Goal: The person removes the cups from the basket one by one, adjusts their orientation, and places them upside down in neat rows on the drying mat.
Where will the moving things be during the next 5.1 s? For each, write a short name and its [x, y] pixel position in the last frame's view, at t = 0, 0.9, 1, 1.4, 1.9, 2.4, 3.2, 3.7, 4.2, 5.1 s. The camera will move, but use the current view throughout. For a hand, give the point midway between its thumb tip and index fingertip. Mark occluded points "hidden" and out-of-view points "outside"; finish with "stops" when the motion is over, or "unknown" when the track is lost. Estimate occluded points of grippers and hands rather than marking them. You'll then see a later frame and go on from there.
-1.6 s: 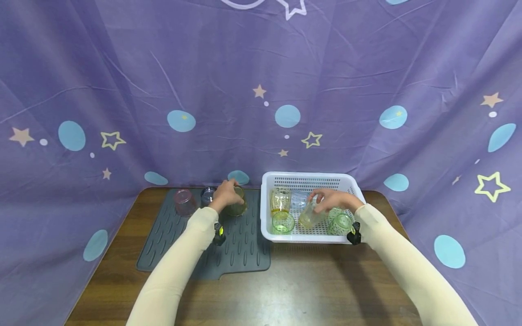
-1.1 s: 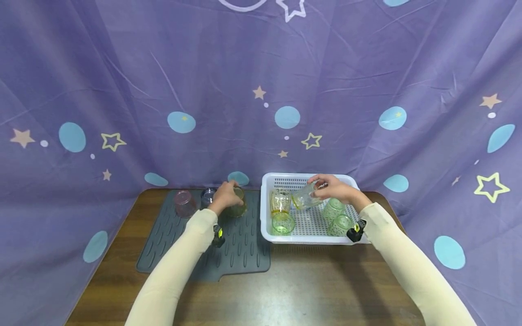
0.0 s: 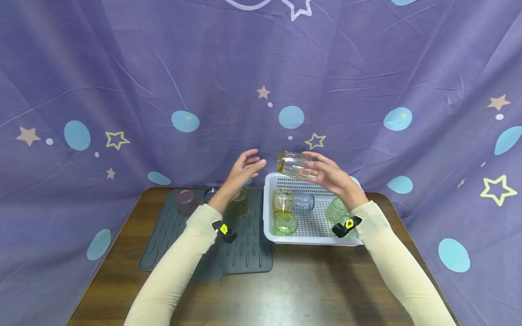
small yellow glass cup: [294, 165] [283, 164] [283, 165] [264, 167] [226, 178] [215, 191] [202, 204] [198, 208] [193, 214] [191, 218]
left hand: [254, 157] [269, 158] [268, 158] [251, 160] [223, 172] [213, 185] [199, 200] [195, 205] [190, 211] [189, 217]
right hand: [300, 159] [287, 157] [287, 157] [291, 159] [294, 170] [293, 180] [292, 191] [290, 195] stops

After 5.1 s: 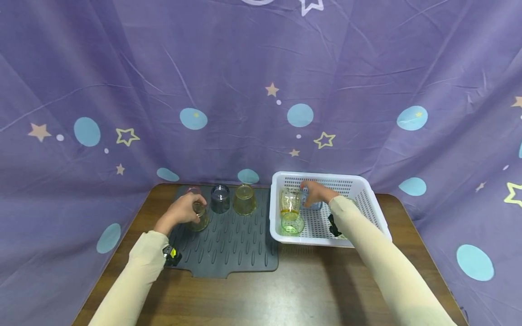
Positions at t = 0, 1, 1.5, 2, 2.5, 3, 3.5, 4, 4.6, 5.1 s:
light blue glass cup: [312, 200] [317, 204] [319, 206] [322, 205] [322, 202] [327, 188] [327, 168] [319, 162] [303, 164] [289, 171]
left hand: [196, 215] [196, 218] [195, 218] [195, 218] [195, 218] [196, 218] [203, 209] [219, 192] [241, 166] [263, 164]
right hand: [297, 198] [299, 203] [302, 202] [310, 200] [317, 198] [324, 186] [329, 168] [324, 163] [307, 164] [294, 170]

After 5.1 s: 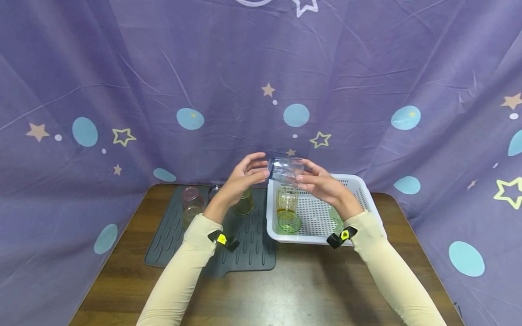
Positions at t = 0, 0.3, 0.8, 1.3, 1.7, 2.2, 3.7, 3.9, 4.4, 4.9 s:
light blue glass cup: [285, 170] [283, 172] [278, 173] [277, 173] [270, 172] [254, 174] [223, 201] [223, 204] [221, 211] [221, 214]
left hand: [259, 164] [263, 164] [263, 165] [262, 167] [254, 166] [240, 167] [221, 198] [220, 200] [221, 205] [221, 209]
right hand: [290, 169] [286, 172] [281, 171] [280, 171] [279, 171] [281, 177] [276, 219] [276, 221] stops

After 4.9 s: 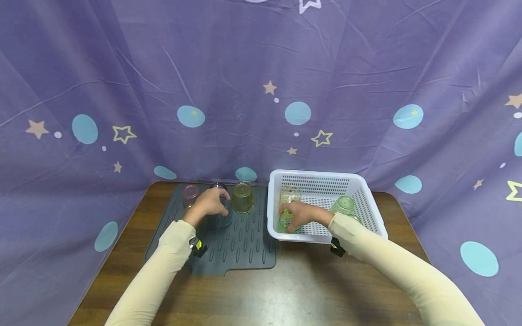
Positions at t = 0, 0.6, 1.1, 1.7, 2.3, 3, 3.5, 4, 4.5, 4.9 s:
green glass cup: [289, 221] [289, 221] [289, 221] [289, 221] [289, 221] [294, 215] [297, 191] [287, 178] [279, 176] [274, 174]
left hand: [221, 207] [222, 211] [221, 213] [219, 214] [219, 214] [223, 207] [237, 189] [257, 170] [265, 169] [260, 168]
right hand: [278, 224] [278, 223] [279, 223] [279, 223] [279, 223] [289, 213] [298, 187] [293, 171] [285, 170] [285, 168]

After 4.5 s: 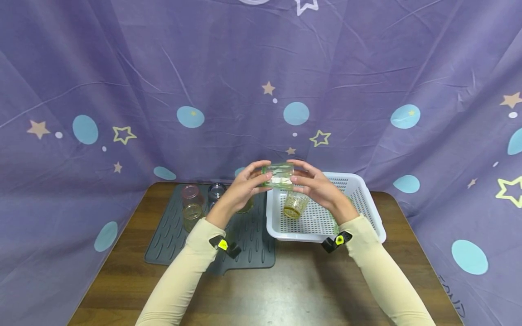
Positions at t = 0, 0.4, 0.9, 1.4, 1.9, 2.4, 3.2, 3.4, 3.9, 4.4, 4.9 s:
green glass cup: [277, 176] [272, 173] [255, 177] [246, 189] [247, 201] [246, 209] [244, 215] stops
large amber glass cup: [295, 205] [295, 205] [295, 205] [295, 205] [292, 199] [293, 200] [295, 203] [296, 205] [297, 207] [299, 204] [301, 188]
left hand: [264, 169] [258, 167] [244, 170] [240, 183] [243, 199] [244, 206] [242, 213] stops
right hand: [284, 170] [284, 167] [286, 180] [291, 191] [293, 195] [294, 198] [294, 204] [296, 205] [296, 206] [298, 201] [301, 186]

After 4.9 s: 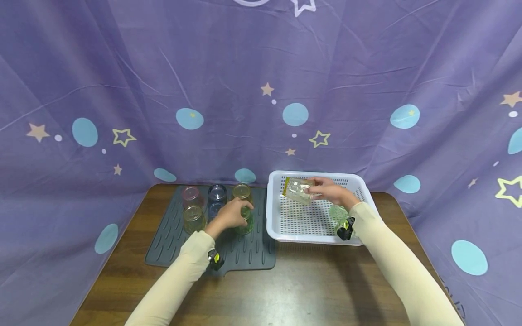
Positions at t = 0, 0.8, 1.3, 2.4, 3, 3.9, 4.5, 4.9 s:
large amber glass cup: [299, 190] [296, 171] [287, 174] [270, 181] [239, 192] [209, 216] [204, 220] [200, 225]
left hand: [243, 217] [248, 205] [258, 172] [255, 171] [230, 182] [203, 210] [199, 214] [195, 219]
right hand: [300, 187] [297, 170] [290, 172] [280, 173] [297, 173] [323, 171] [325, 173] [325, 176]

